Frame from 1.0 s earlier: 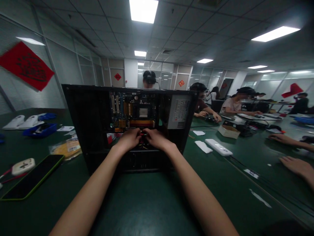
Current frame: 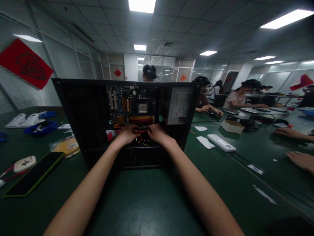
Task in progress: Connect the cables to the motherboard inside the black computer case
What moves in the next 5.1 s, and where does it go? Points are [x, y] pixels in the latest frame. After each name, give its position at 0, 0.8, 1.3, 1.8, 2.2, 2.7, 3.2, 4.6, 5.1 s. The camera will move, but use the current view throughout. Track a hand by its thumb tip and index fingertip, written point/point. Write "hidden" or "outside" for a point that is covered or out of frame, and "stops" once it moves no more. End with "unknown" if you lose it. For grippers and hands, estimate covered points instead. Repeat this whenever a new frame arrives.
left hand: [139, 135]/[139, 127] [136, 133]/[141, 132] [136, 132]/[138, 131] [136, 130]/[137, 130] [136, 130]/[137, 129] [136, 131]/[141, 128] [139, 132]/[140, 131] [136, 132]/[141, 124] [135, 130]/[138, 128]
right hand: [148, 130]/[147, 131] [147, 131]/[147, 132] [147, 132]/[147, 134] [148, 130]/[146, 133] [147, 130]/[148, 132] [145, 129]/[144, 129] [142, 132]/[140, 130] [147, 129]/[144, 127] [146, 128]/[144, 125]

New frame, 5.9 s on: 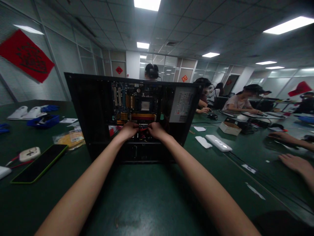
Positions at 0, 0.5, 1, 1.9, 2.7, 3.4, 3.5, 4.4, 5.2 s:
right hand: [149, 129]/[146, 132] [148, 128]/[147, 132] [149, 128]/[147, 131] [150, 125]/[148, 127] [151, 126]/[148, 125] [147, 127]/[145, 126] [147, 128]/[145, 128] [146, 130]/[142, 128] [145, 132]/[141, 128]

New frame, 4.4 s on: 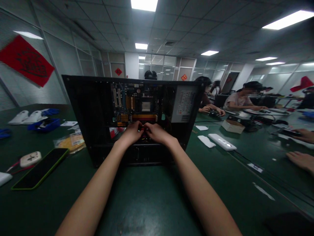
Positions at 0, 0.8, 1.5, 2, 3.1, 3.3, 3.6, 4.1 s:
left hand: [142, 130]/[143, 127] [144, 131]/[142, 131] [145, 132]/[143, 130] [143, 132]/[143, 131] [143, 131]/[144, 133] [144, 130]/[143, 132] [143, 130]/[143, 131] [141, 121]/[145, 122]
right hand: [147, 131]/[143, 129] [147, 133]/[142, 129] [147, 131]/[144, 130] [150, 129]/[149, 126] [150, 129]/[150, 130] [150, 128]/[150, 130] [150, 128]/[150, 130] [140, 115]/[140, 122]

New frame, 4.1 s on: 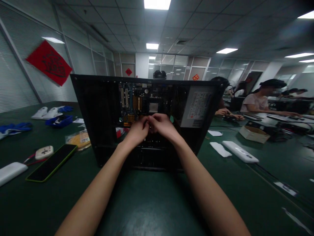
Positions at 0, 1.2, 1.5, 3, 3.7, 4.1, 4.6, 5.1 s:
right hand: [147, 117]/[147, 123] [197, 121]/[187, 142] [166, 159]/[150, 164] [156, 131]/[155, 132] [156, 131]/[155, 133] [158, 131]/[156, 133] [157, 130]/[156, 132] [157, 129]/[157, 131]

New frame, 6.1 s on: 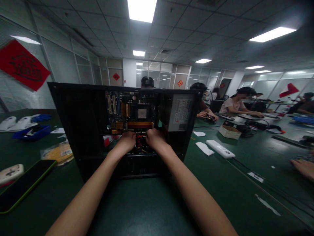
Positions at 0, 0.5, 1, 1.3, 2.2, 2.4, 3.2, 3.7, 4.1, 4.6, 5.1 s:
left hand: [135, 136]/[138, 138] [135, 137]/[136, 138] [135, 136]/[136, 138] [136, 136]/[136, 138] [139, 140]/[140, 139] [140, 142]/[140, 141] [140, 140]/[136, 136] [137, 136]/[139, 143] [137, 138]/[141, 140] [135, 135]/[137, 136] [135, 135]/[136, 136]
right hand: [148, 136]/[148, 137] [147, 136]/[147, 138] [148, 136]/[147, 137] [148, 136]/[147, 137] [144, 143]/[145, 145] [145, 143]/[146, 144] [147, 137]/[147, 139] stops

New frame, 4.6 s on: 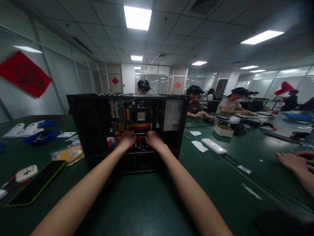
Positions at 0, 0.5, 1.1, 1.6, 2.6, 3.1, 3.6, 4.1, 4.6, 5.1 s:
left hand: [135, 136]/[137, 137] [135, 136]/[136, 137] [135, 136]/[136, 137] [135, 136]/[136, 138] [141, 139]/[140, 138] [138, 140]/[136, 135] [139, 142]/[139, 138] [139, 143]/[141, 141] [139, 139]/[140, 139] [139, 138]/[138, 135]

